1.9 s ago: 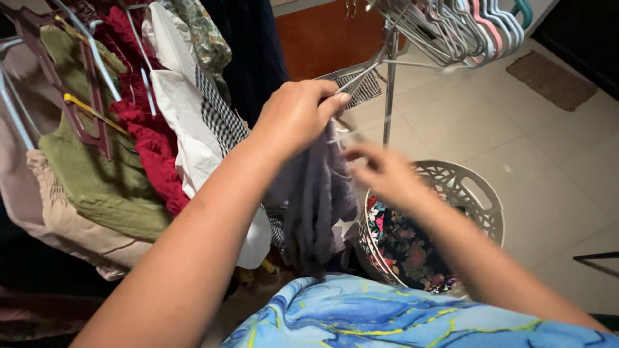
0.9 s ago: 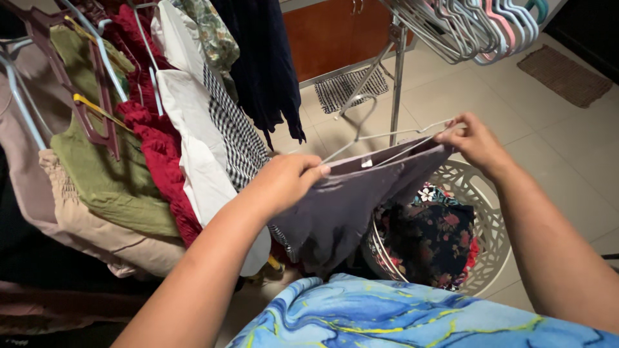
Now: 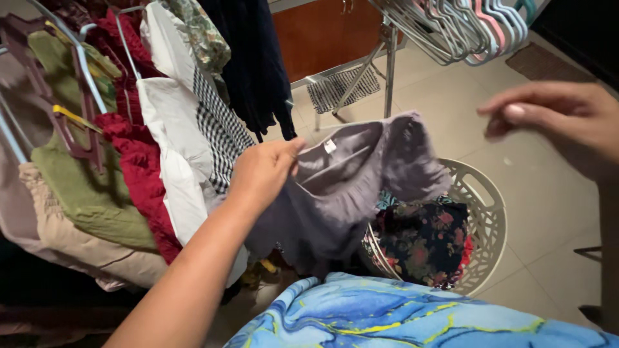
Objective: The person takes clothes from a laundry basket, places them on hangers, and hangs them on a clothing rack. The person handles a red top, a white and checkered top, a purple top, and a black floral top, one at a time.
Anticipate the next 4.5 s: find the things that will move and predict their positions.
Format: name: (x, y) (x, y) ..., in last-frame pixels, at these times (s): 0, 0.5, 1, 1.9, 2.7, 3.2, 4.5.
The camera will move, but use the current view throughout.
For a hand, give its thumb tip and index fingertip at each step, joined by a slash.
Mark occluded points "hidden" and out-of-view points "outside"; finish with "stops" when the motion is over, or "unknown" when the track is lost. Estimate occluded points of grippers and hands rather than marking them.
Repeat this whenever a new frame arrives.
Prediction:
purple top: (339, 198) (352, 200) (360, 200) (387, 169) (415, 140) (368, 157) (253, 127)
grey wire hanger: (339, 145) (353, 132) (353, 127) (458, 95) (432, 14) (363, 48) outside
white and checkered top: (189, 150) (189, 150) (189, 150) (189, 150) (189, 150) (196, 179) (191, 184)
left hand: (302, 141)/(291, 172) (328, 128)/(307, 156) (326, 122)/(324, 133) (265, 127)/(263, 122) (242, 112)/(224, 74) (182, 119)/(138, 87) (167, 107)/(152, 73)
right hand: (498, 121)/(476, 115) (433, 141)/(426, 135) (446, 126)/(434, 125) (506, 122)/(501, 118) (510, 51)/(496, 58) (413, 101)/(399, 96) (224, 21)/(214, 9)

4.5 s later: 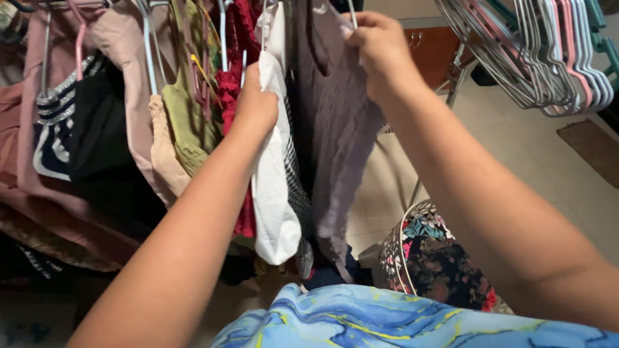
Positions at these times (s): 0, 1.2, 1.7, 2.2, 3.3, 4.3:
purple top: (339, 130) (321, 140) (313, 139) (315, 141) (301, 129) (301, 129)
grey wire hanger: (348, 12) (315, 28) (301, 33) (297, 27) hidden hidden
white and checkered top: (276, 164) (276, 171) (275, 175) (280, 172) (319, 158) (319, 158)
left hand: (266, 95)/(263, 64) (259, 103)/(246, 69) (262, 104)/(246, 68) (262, 112)/(249, 70) (211, 89)/(192, 41) (347, 104)/(352, 57)
right hand: (347, 36)/(341, 24) (339, 112)/(324, 84) (328, 111)/(316, 83) (321, 110)/(314, 86) (343, 137)/(355, 106) (393, 170)/(392, 157)

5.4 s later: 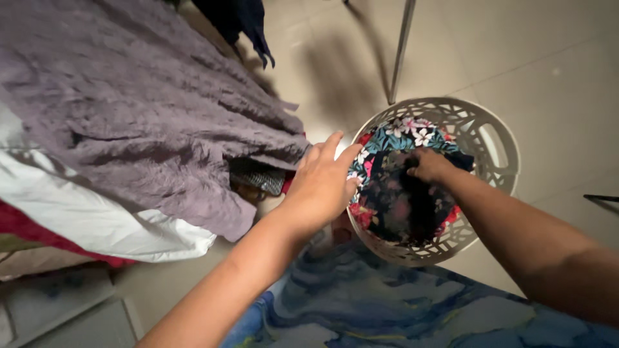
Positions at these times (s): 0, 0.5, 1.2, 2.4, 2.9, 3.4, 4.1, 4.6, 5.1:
black floral top: (406, 195) (406, 198) (403, 190) (348, 188) (404, 205) (421, 209) (436, 199) (462, 131) (403, 173)
left hand: (354, 185)/(357, 145) (353, 182)/(356, 145) (370, 192)/(361, 127) (345, 174)/(348, 155) (406, 125)/(437, 152) (365, 157)/(343, 131) (362, 101)/(367, 89) (282, 14)/(290, 4) (335, 66)/(331, 70)
right hand: (408, 173)/(413, 156) (410, 194)/(411, 155) (422, 173)/(419, 161) (355, 247)/(359, 229) (376, 228)/(364, 209) (481, 185)/(441, 167) outside/(605, 135) outside (544, 185)/(567, 141)

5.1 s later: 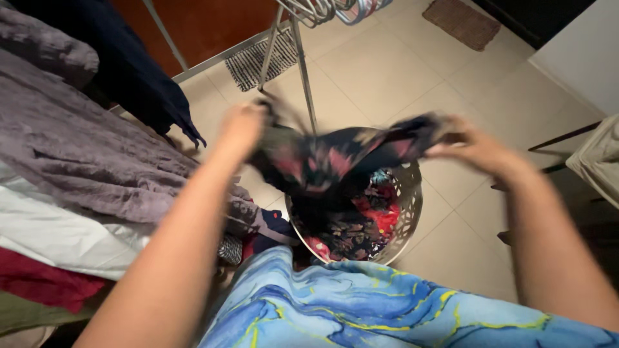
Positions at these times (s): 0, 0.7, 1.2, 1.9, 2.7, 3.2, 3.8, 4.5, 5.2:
black floral top: (334, 169) (416, 140) (364, 140) (369, 66) (322, 134) (359, 153) (382, 161) (345, 134) (337, 113)
left hand: (262, 110)/(260, 114) (359, 140)/(353, 118) (354, 122)/(361, 117) outside (295, 29)/(318, 34) (278, 114)/(282, 116) (340, 128)/(342, 111) (256, 30)/(260, 40) (223, 9)/(223, 23)
right hand: (433, 153)/(438, 124) (551, 20)/(530, 18) (391, 128)/(376, 108) (492, 88)/(481, 80) (361, 171)/(355, 137) (466, 103)/(461, 107) (441, 31)/(424, 56) (441, 99)/(436, 80) (481, 34)/(466, 39)

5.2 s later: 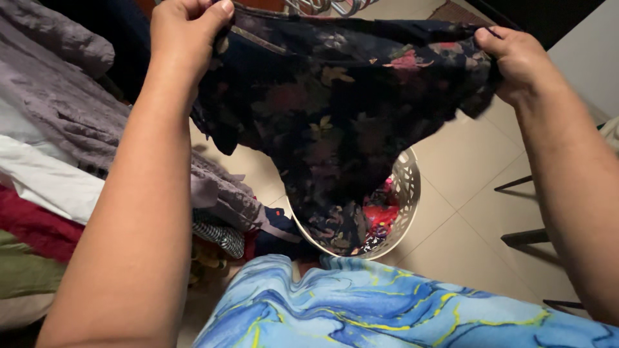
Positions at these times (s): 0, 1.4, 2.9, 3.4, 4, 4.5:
black floral top: (339, 106) (329, 158) (319, 194) stops
left hand: (228, 2)/(228, 16) (236, 108)/(239, 103) (280, 126)/(291, 96) (263, 132)/(273, 98) (262, 136)/(269, 102) (261, 137)/(269, 103)
right hand: (480, 28)/(466, 34) (413, 115)/(399, 109) outside outside outside outside

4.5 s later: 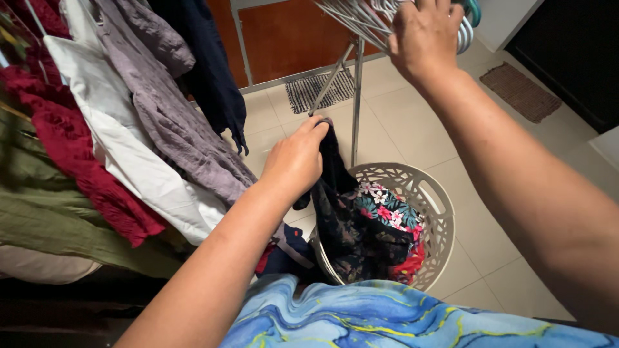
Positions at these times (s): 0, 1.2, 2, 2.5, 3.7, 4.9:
black floral top: (348, 217) (346, 221) (340, 217) (349, 219) (342, 210) (349, 200)
grey wire hanger: hidden (305, 35) (373, 43) (430, 164) (398, 168) (438, 117)
left hand: (310, 153)/(323, 125) (305, 152)/(314, 129) (297, 147)/(307, 128) (310, 136)/(312, 128) (356, 146)/(360, 132) (369, 107)/(365, 106)
right hand: (399, 34)/(401, 24) (333, 37)/(337, 37) (400, 81)/(390, 69) (518, 227)/(477, 220) (462, 204)/(439, 198) (372, 209)/(378, 188)

